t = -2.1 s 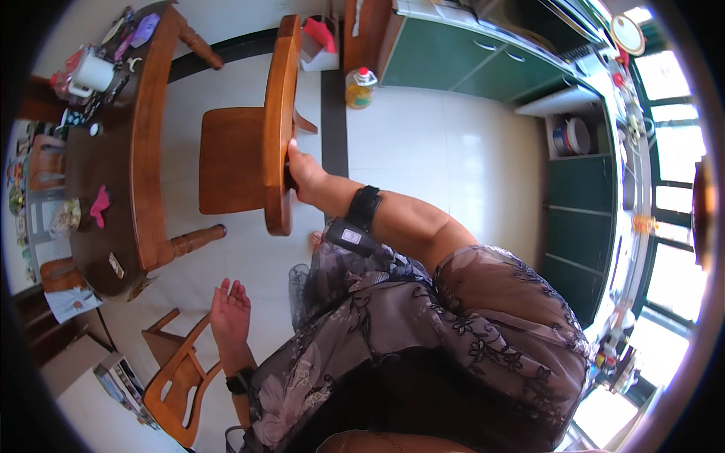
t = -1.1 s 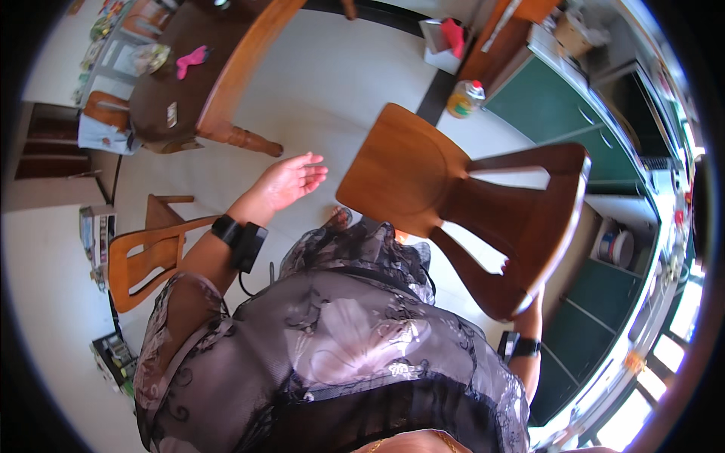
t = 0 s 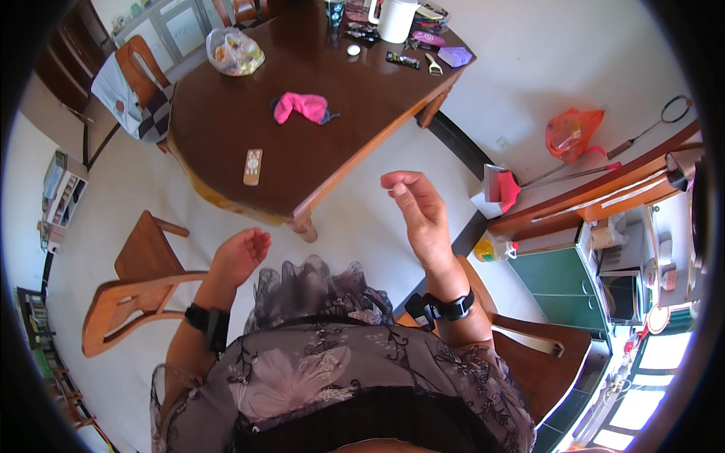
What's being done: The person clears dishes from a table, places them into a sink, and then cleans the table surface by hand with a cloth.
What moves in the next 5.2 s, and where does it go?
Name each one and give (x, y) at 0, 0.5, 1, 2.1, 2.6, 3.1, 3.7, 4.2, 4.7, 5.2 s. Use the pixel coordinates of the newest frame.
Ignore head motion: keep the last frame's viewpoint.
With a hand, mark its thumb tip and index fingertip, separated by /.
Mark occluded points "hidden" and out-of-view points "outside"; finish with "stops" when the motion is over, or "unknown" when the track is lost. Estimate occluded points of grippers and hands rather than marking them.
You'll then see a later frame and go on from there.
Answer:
bunch of black sachets: (361, 32) (361, 32) (361, 32) (316, 36) (326, 35) (337, 32) (390, 24) (456, 13) (436, 23) (416, 25)
single black sachet: (402, 60) (402, 60) (402, 60) hidden hidden hidden (398, 60) (458, 58) hidden hidden
pink and grey cloth: (301, 108) (301, 108) (301, 108) (301, 108) (301, 108) (301, 108) (237, 103) (256, 92) (293, 78) (282, 102)
left hand: (251, 232)/(258, 232) (270, 211)/(278, 208) (277, 154)/(284, 167) (260, 170)/(266, 173) (262, 150)/(268, 154) (249, 140)/(252, 140) (235, 152)/(220, 135) (229, 143)/(230, 139) (281, 137)/(278, 130) (286, 156)/(284, 138)
right hand: (400, 186)/(390, 178) (392, 191)/(391, 156) (320, 172)/(314, 143) (311, 67)/(336, 42) (335, 60)/(336, 50) (343, 61)/(349, 46) (385, 73)/(397, 60) (455, 37)/(467, 37) (429, 51)/(462, 43) (426, 49)/(440, 40)

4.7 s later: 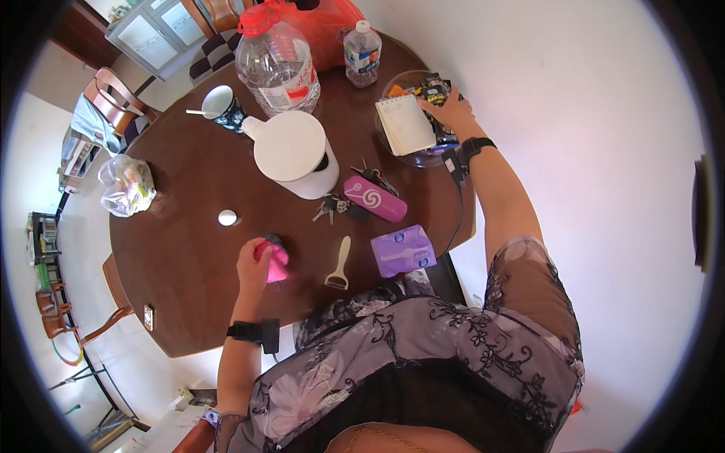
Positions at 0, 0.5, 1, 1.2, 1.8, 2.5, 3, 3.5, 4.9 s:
bunch of black sachets: (434, 89) (411, 102) (411, 113) stops
pink and grey cloth: (272, 259) (273, 259) (278, 260) (279, 263) (283, 271) (285, 268) (286, 264) (284, 264) (267, 253)
small water bottle: (361, 55) (361, 55) (361, 55) (338, 54) (389, 42) (401, 59) stops
large water jug with red cap: (278, 66) (278, 66) (278, 66) (278, 66) (278, 66) (219, 70) (248, 78) (326, 69) (346, 91)
white electric kettle: (294, 154) (294, 154) (294, 154) (294, 154) (294, 154) (294, 154) (294, 154) (294, 154) (272, 180)
left hand: (268, 252)/(262, 242) (276, 258)/(268, 237) (275, 259)/(266, 237) (275, 258)/(265, 234) (275, 265)/(265, 242) (277, 266)/(266, 243) (277, 262)/(266, 238) (276, 266)/(265, 242) (230, 168)/(235, 147)
right hand: (419, 109)/(456, 88) (416, 109)/(431, 90) (353, 43)/(357, 23) (335, 36)/(337, 23) (400, 15)/(401, 9) (217, 36)/outside (244, 37)/(252, 9) (311, 17)/outside (402, 234)/(404, 228)

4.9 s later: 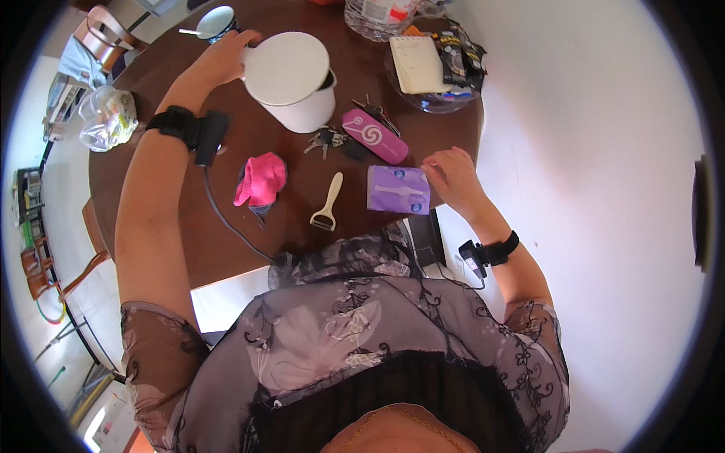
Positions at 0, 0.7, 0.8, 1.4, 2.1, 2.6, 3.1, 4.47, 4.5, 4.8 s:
pink and grey cloth: (261, 182) (261, 182) (261, 182) hidden hidden (248, 177) (286, 165) (288, 184) (293, 193) (297, 200)
white electric kettle: (290, 79) (316, 69) (350, 65) (550, 121) (521, 104) (482, 112) stops
soft purple tissue pack: (398, 189) (410, 182) (410, 182) (398, 180) (398, 180) (380, 181) (359, 152) (355, 80) stops
left hand: (243, 67)/(254, 46) (250, 117)/(248, 96) (268, 114)/(270, 89) (457, 135)/(455, 120) (447, 131)/(443, 116) (309, 178)/(303, 171) (285, 192)/(285, 163) (221, 191)/(224, 178) (224, 197)/(224, 183) (295, 208)/(284, 177)
right hand: (426, 169)/(429, 164) (413, 204)/(435, 168) (414, 204)/(437, 167) (430, 199)/(456, 180) (451, 151)/(475, 138) (394, 204)/(399, 177) (374, 173)/(380, 150) (294, 197)/(297, 184) (299, 200)/(302, 186) (361, 125)/(375, 88)

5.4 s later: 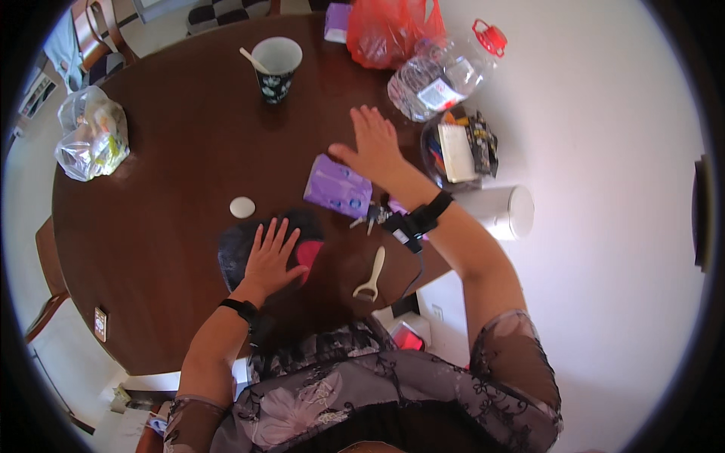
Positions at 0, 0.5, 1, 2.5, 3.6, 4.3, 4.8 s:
pink and grey cloth: (270, 250) (280, 261) (288, 278) (256, 235) stops
soft purple tissue pack: (338, 187) (338, 187) (338, 187) (338, 187) (465, 113) (389, 129) (389, 129)
boxy purple tissue pack: (336, 23) (343, 19) (346, 17) (474, 125) (477, 143) stops
left hand: (305, 270)/(295, 231) (314, 266)/(299, 233) (323, 282)/(308, 252) (283, 243)/(273, 212) (280, 241)/(271, 210) (283, 237)/(274, 206) unknown
right hand: (334, 150)/(356, 109) (325, 39)/(339, 33) (328, 32)/(372, 15) (438, 138)/(476, 127) (463, 124)/(475, 120) (377, 206)/(392, 183) (436, 152)/(445, 157)

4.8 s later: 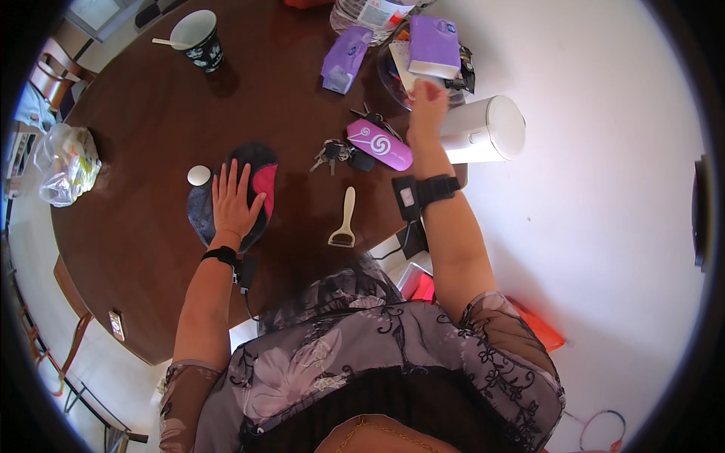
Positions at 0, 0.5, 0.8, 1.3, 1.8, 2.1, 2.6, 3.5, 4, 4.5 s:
pink and grey cloth: (236, 199) (235, 202) (234, 202) (230, 202) (227, 201) (224, 206) (248, 174) (296, 103) (290, 122) (269, 181)
soft purple tissue pack: (346, 59) (346, 59) (346, 59) (346, 59) (346, 59) (349, 52) (379, 69) stops
boxy purple tissue pack: (434, 46) (442, 50) (459, 46) (466, 56) stops
cream vegetable peeler: (344, 219) (344, 219) (344, 219) (344, 219) (344, 219) (344, 219) (344, 219) (344, 219) (344, 219) (354, 201)
bunch of keys with black fob: (339, 154) (339, 154) (339, 154) (339, 154) (339, 154) (339, 154) (339, 154) (363, 133) (368, 135) (376, 121)
pink glasses case with white swirl: (379, 145) (379, 145) (379, 145) (379, 145) (379, 145) (379, 145) (379, 145) (407, 135) (412, 137) (404, 134)
right hand: (414, 79)/(426, 83) (445, 59)/(434, 74) (469, 58)/(453, 68) (472, 67)/(448, 74) (347, 85)/(363, 76) (328, 78)/(331, 57) (323, 178)/(322, 146) (340, 165)/(341, 155) (340, 164)/(342, 153) (328, 256)/(314, 228)

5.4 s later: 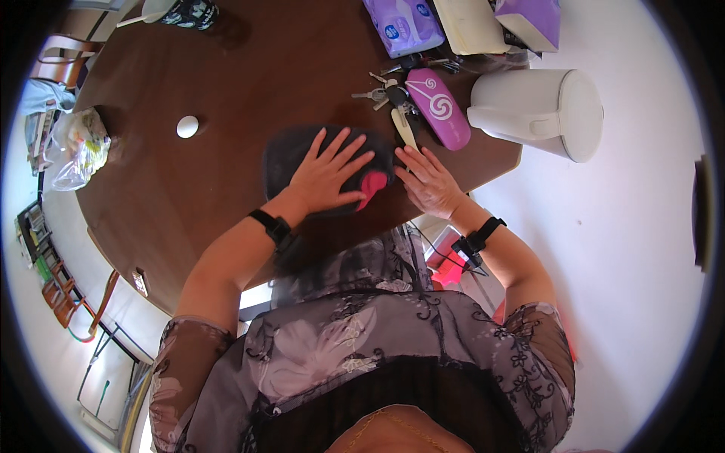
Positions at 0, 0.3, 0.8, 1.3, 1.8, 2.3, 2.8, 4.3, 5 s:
pink and grey cloth: (327, 169) (325, 124) (307, 54) (321, 105) (303, 133) (229, 194) (267, 195) (278, 88) outside
cream vegetable peeler: (406, 134) (402, 130) (405, 129) (362, 213) (362, 213) (362, 213) (362, 213) (362, 213) hidden
left hand: (362, 195)/(369, 153) (372, 139)/(368, 97) (355, 44)/(332, 8) (367, 106)/(355, 69) (334, 130)/(320, 94) (264, 180)/(230, 166) (304, 196)/(278, 172) (203, 137)/(170, 113) unknown
right hand: (410, 187)/(398, 169) (403, 182)/(393, 166) (401, 182)/(391, 167) (367, 181)/(369, 142) (300, 141)/(306, 96) (234, 221)/(214, 185) (278, 227)/(267, 188) (248, 76)/(305, 33) outside

